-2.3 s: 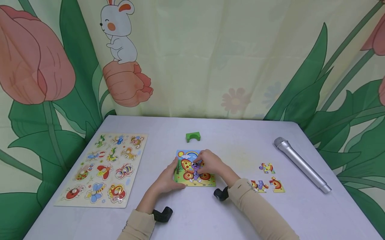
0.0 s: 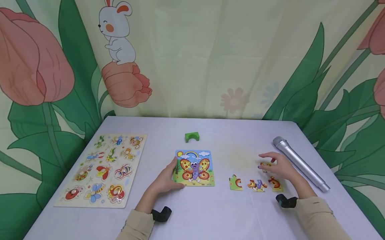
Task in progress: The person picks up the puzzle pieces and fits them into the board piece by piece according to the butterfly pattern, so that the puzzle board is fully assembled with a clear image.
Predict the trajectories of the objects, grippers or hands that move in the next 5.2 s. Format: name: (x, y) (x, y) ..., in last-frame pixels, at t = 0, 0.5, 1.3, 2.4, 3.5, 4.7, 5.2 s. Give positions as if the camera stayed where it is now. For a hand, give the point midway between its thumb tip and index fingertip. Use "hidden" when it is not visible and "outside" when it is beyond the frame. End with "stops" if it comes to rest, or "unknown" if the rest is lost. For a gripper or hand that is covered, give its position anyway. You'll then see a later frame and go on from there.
jigsaw piece with yellow upper wing: (265, 166) (265, 167) (265, 167) (239, 161) (205, 164) stops
right hand: (263, 162) (269, 168) (272, 170) (245, 165) (211, 168) (207, 169) (205, 169)

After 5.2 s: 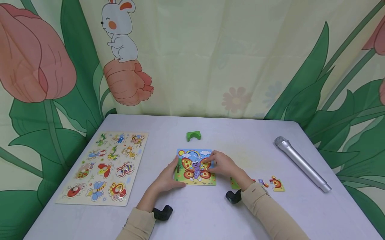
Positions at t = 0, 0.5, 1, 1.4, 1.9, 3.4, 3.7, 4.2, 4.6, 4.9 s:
green corner jigsaw piece: (235, 185) (235, 185) (235, 185) (235, 185) (235, 185) (231, 181) (221, 178) (196, 176) (186, 176) (184, 175)
right hand: (207, 168) (206, 169) (210, 168) (220, 172) (234, 179) (236, 182) (225, 180) (203, 176) (191, 176) (188, 176)

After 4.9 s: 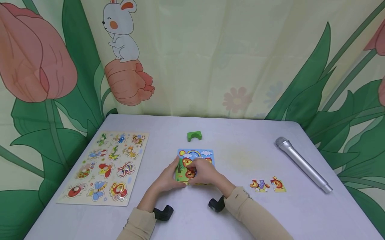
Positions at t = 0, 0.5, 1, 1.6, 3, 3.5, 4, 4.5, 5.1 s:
right hand: (189, 176) (187, 176) (187, 176) (187, 175) (214, 169) (242, 171) (259, 180) (265, 187) (264, 188)

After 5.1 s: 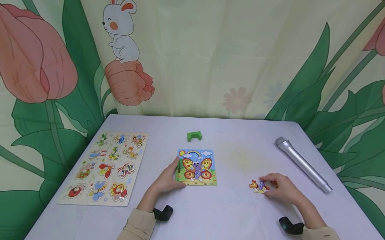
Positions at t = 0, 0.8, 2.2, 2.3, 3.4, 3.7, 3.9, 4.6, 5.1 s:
jigsaw piece with purple butterfly body: (259, 187) (259, 186) (216, 175) (215, 175) (196, 175) stops
right hand: (264, 188) (265, 189) (222, 178) (220, 178) (200, 179) (200, 180) (200, 180) (200, 180) (210, 178)

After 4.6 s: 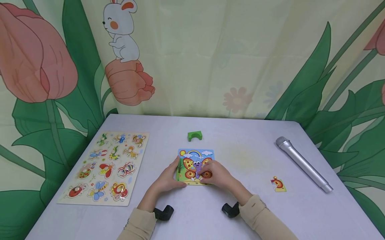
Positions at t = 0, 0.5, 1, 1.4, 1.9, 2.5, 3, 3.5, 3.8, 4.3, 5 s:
corner jigsaw piece with red wing: (279, 185) (279, 185) (279, 185) (279, 185) (279, 185) (279, 185) (279, 185) (279, 186) (276, 185) (263, 179) (234, 174)
right hand: (201, 180) (211, 178) (232, 175) (249, 176) (268, 177) (279, 183) (282, 188) (283, 189) (280, 188) (267, 181) (238, 176)

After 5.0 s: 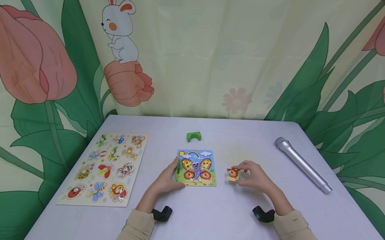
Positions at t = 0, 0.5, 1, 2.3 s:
corner jigsaw piece with red wing: (233, 174) (213, 174) (207, 176) (206, 175)
right hand: (237, 176) (217, 176) (210, 178) (208, 179)

